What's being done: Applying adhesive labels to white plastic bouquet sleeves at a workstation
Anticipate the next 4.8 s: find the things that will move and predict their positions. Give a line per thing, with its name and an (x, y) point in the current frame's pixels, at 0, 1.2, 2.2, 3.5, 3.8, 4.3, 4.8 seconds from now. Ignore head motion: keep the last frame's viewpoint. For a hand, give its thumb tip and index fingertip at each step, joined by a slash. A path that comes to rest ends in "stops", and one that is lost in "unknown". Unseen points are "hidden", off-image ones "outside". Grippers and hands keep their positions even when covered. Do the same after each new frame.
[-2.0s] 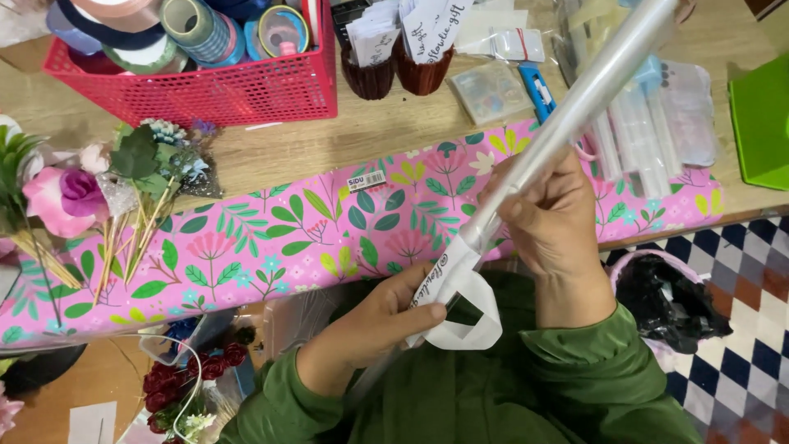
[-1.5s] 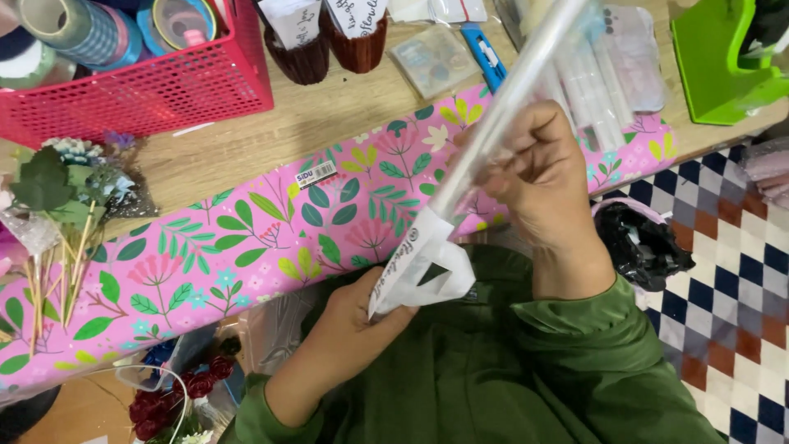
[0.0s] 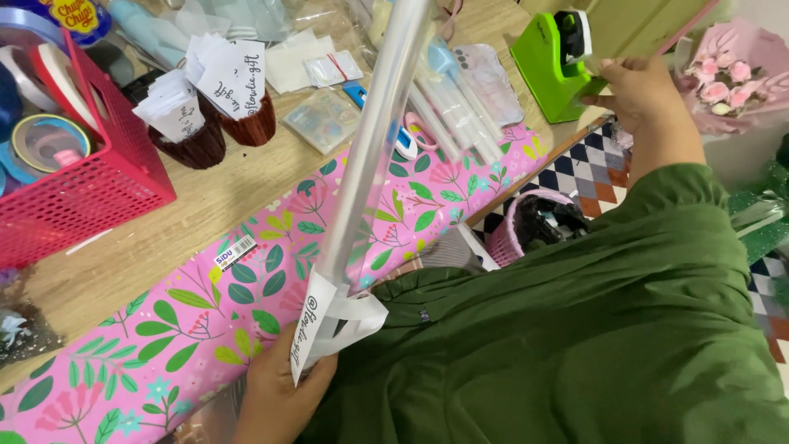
rolled plastic sleeve with white ribbon handle and label: (364, 173) (352, 179) (354, 191) (356, 240) (363, 220) (179, 241) (264, 204)
left hand: (328, 362)/(324, 330) (326, 362)/(315, 325) (344, 388)/(342, 356) (355, 400)/(348, 381) (341, 404)/(333, 398) (281, 357)/(282, 357) (338, 353)/(332, 346)
right hand: (606, 58)/(602, 67) (606, 99)/(606, 96) (371, 257)/(386, 219) (359, 137)/(360, 130) (403, 84)/(408, 93) (330, 254)/(282, 213) (298, 307)/(284, 294)

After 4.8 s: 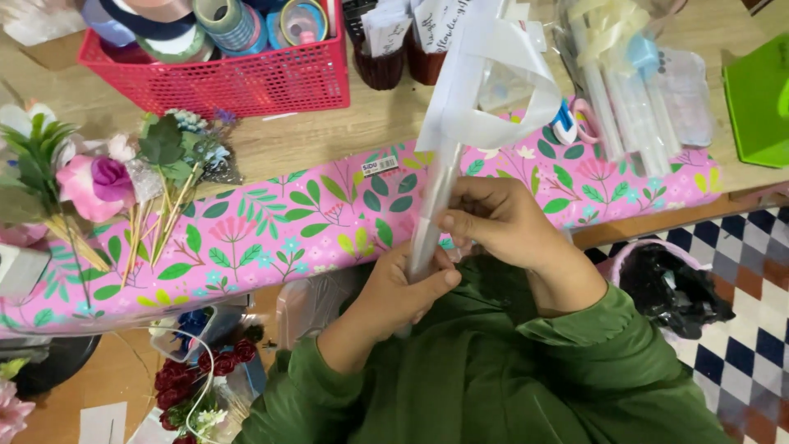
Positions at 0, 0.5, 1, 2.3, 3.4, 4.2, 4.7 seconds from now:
rolled plastic sleeve with white ribbon handle and label: (456, 123) (534, 106) (505, 92) (502, 103) (508, 117) (622, 110) outside
left hand: (456, 274)/(449, 269) (463, 257)/(476, 276) (452, 248)/(466, 265) (454, 249)/(467, 260) (464, 256)/(471, 254) (522, 270)/(536, 265) (606, 310)/(618, 262)
right hand: (445, 219)/(436, 205) (599, 206)/(596, 156) outside outside (484, 226)/(520, 212) (541, 234)/(540, 197) (759, 347)/(766, 327)

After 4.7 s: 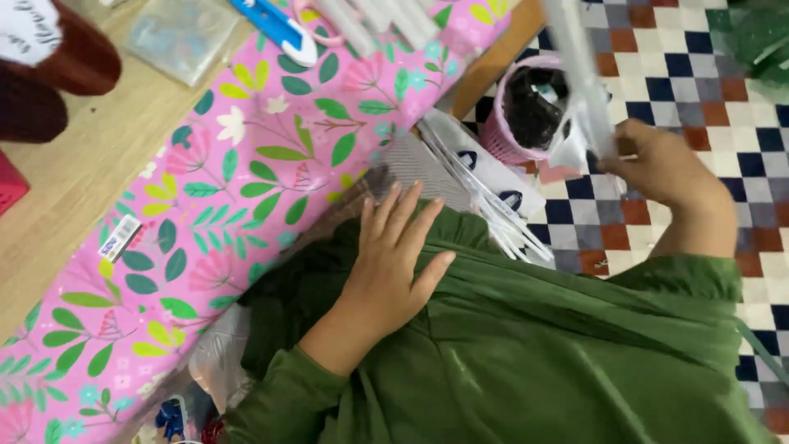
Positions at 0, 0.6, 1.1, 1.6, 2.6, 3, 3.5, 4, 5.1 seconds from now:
rolled plastic sleeve with white ribbon handle and label: (589, 92) (513, 159) (524, 154) (524, 154) hidden hidden hidden hidden hidden
left hand: (450, 257)/(437, 201) (495, 224)/(508, 176) (494, 209)/(498, 162) (491, 219)/(489, 167) (399, 276)/(381, 213) (394, 272)/(373, 211) (386, 267)/(368, 206) (382, 259)/(372, 204) (441, 196)/(444, 147)
right hand: (608, 171)/(610, 146) (548, 232)/(546, 212) (556, 191)/(565, 165) (538, 155)/(551, 111) (432, 61)/(435, 30) (443, 23)/(447, 1) (414, 9)/outside outside (465, 95)/(462, 45)

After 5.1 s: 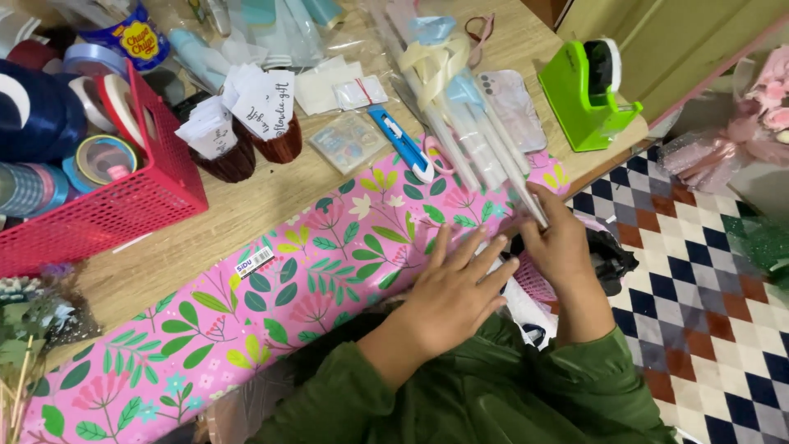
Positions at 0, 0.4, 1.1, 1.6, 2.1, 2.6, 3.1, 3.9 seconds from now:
rolled plastic sleeve with cream ribbon handle: (475, 117) (476, 126) (557, 183) (639, 241) (671, 281) (636, 224) (470, 193) (387, 210)
left hand: (502, 297)/(511, 258) (498, 231)/(508, 200) (498, 231)/(502, 189) (517, 242)/(520, 202) (557, 255)/(556, 236) (453, 286)/(457, 261) (339, 332)/(327, 318) (312, 376)/(325, 352)
right hand: (526, 222)/(528, 187) (547, 235)/(528, 223) (660, 284)/(670, 281) (774, 328)/outside outside (673, 334)/(681, 217) (476, 301)/(471, 218) (421, 269)/(456, 201)

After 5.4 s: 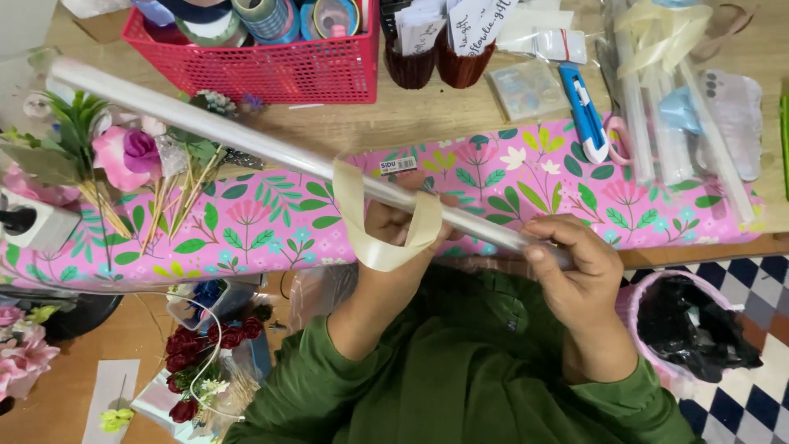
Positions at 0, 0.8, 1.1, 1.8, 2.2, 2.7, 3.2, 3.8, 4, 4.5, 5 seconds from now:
rolled plastic sleeve with cream ribbon handle: (314, 164) (288, 188) (315, 151) (451, 136) (507, 135) (513, 137) (511, 132) (527, 136) (530, 138) (531, 134) (542, 128)
left hand: (444, 224)/(420, 180) (457, 238)/(431, 192) (452, 234)/(412, 181) (480, 238)/(447, 179) (509, 251)/(491, 191) (501, 251)/(486, 198) (492, 259)/(483, 204) (483, 263)/(484, 208) (482, 265)/(483, 210) (483, 262)/(485, 206) (487, 259)/(493, 205)
right hand: (526, 245)/(529, 229) (489, 247)/(492, 228) (496, 239)/(485, 230) (496, 251)/(505, 223) (519, 240)/(516, 227) (509, 245)/(508, 227) (494, 243)/(499, 227) (488, 249)/(484, 240) (488, 250)/(485, 243) (490, 245)/(486, 240) (498, 241)/(494, 238)

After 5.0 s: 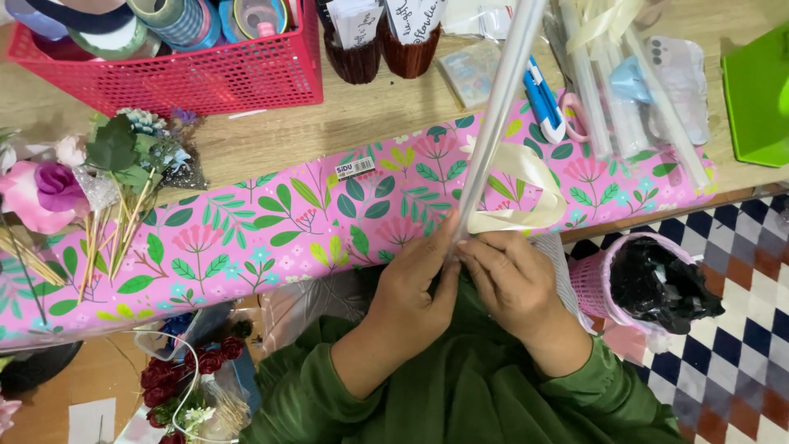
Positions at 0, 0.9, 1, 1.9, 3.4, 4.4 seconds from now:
rolled plastic sleeve with cream ribbon handle: (496, 117) (516, 113) (509, 123) hidden (448, 145) (427, 140)
left hand: (455, 261)/(453, 207) (457, 273)/(455, 224) (450, 277)/(449, 223) (394, 255)/(340, 222) (441, 285)/(420, 222) (447, 272)/(421, 204)
right hand: (465, 240)/(460, 238) (482, 259)/(486, 229) (480, 253)/(490, 224) (442, 183)/(418, 170) (456, 267)/(467, 224) (450, 246)/(449, 233)

